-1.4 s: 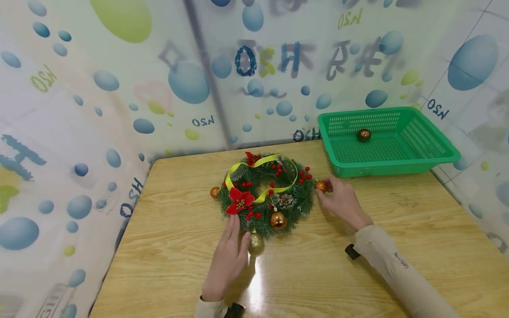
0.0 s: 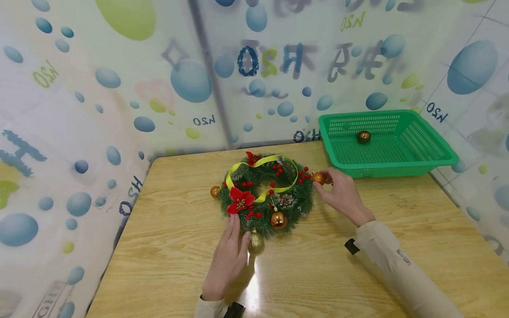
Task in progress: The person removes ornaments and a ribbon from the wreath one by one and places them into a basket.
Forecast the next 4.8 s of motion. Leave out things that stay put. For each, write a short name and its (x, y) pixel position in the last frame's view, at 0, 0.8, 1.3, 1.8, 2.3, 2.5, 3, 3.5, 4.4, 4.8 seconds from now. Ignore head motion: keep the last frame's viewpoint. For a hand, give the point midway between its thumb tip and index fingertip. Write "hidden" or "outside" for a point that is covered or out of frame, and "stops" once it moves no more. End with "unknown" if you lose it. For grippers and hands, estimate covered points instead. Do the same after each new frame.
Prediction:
small orange glitter ball ornament: (320, 178) (334, 165) (356, 148) (369, 141) (372, 136) (374, 136) (380, 136) (376, 143) (363, 152) (363, 152)
right hand: (313, 179) (329, 164) (350, 149) (364, 141) (368, 137) (370, 137) (376, 137) (379, 134) (371, 140) (359, 145)

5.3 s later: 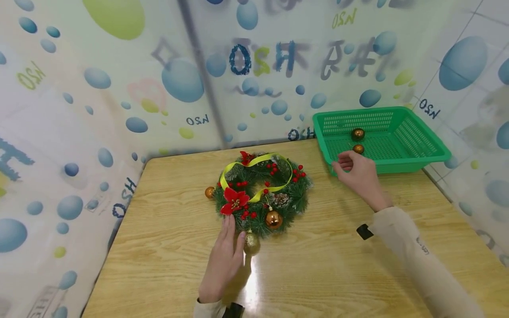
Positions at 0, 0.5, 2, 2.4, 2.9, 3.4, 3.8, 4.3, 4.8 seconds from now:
shiny copper ball ornament: (274, 220) (274, 220) (275, 211) (275, 200) (275, 193) (274, 188) (278, 184) (290, 171) (310, 155)
right hand: (331, 160) (299, 184) (269, 212) (269, 200) (269, 192) (268, 189) (273, 185) (285, 172) (306, 156)

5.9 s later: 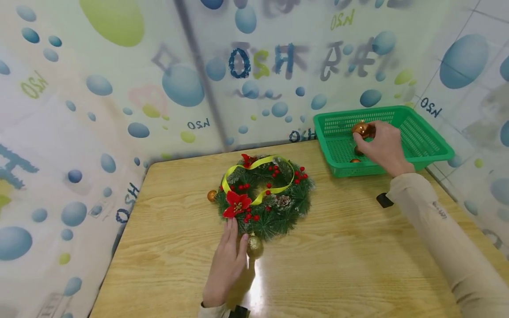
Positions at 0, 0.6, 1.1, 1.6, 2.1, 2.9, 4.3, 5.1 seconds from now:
shiny copper ball ornament: (362, 131) (382, 130) (386, 132) (377, 148) stops
gold glitter ball ornament: (254, 246) (254, 246) (254, 246) (254, 246) (254, 246) (254, 246) (254, 246) (277, 245)
right hand: (358, 133) (374, 134) (376, 136) (378, 133) (369, 139) (332, 169) (299, 200) (300, 190)

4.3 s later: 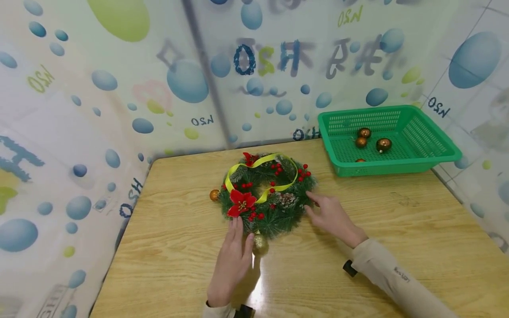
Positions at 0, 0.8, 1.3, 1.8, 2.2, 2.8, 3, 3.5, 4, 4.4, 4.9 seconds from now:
gold glitter ball ornament: (259, 243) (279, 243) (289, 240) (294, 239) (294, 239) (294, 239) (294, 238) (297, 234) (306, 229) (312, 221) (318, 215)
left hand: (242, 226) (256, 236) (264, 240) (255, 241) (245, 231) (246, 232) (246, 233) (251, 234) (259, 237) (267, 240) (274, 245)
right hand: (302, 199) (304, 189) (302, 182) (305, 181) (307, 201) (302, 207) (302, 207) (301, 203) (302, 196) (303, 188) (302, 183)

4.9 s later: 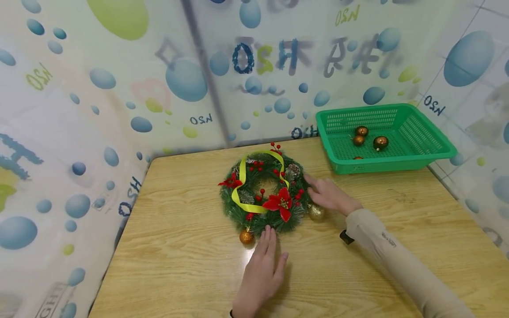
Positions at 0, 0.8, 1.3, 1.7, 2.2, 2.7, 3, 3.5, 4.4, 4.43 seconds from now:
gold glitter ball ornament: (317, 212) hidden hidden hidden hidden hidden hidden (321, 191) (321, 187) (320, 187)
left hand: (274, 241) (223, 206) (229, 205) (232, 206) (235, 207) stops
right hand: (301, 181) (305, 198) (300, 200) (300, 196) (303, 190) (303, 189) (303, 189) (311, 185) stops

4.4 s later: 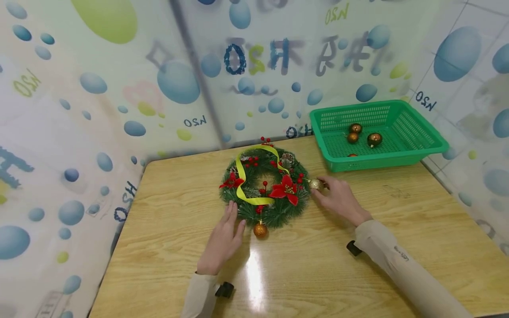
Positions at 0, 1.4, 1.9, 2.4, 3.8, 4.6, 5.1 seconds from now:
gold glitter ball ornament: (316, 185) (311, 176) (308, 169) (308, 161) (359, 133) (357, 146) (357, 146)
right hand: (310, 185) (305, 173) (301, 168) (302, 159) (356, 132) (365, 131) (357, 136)

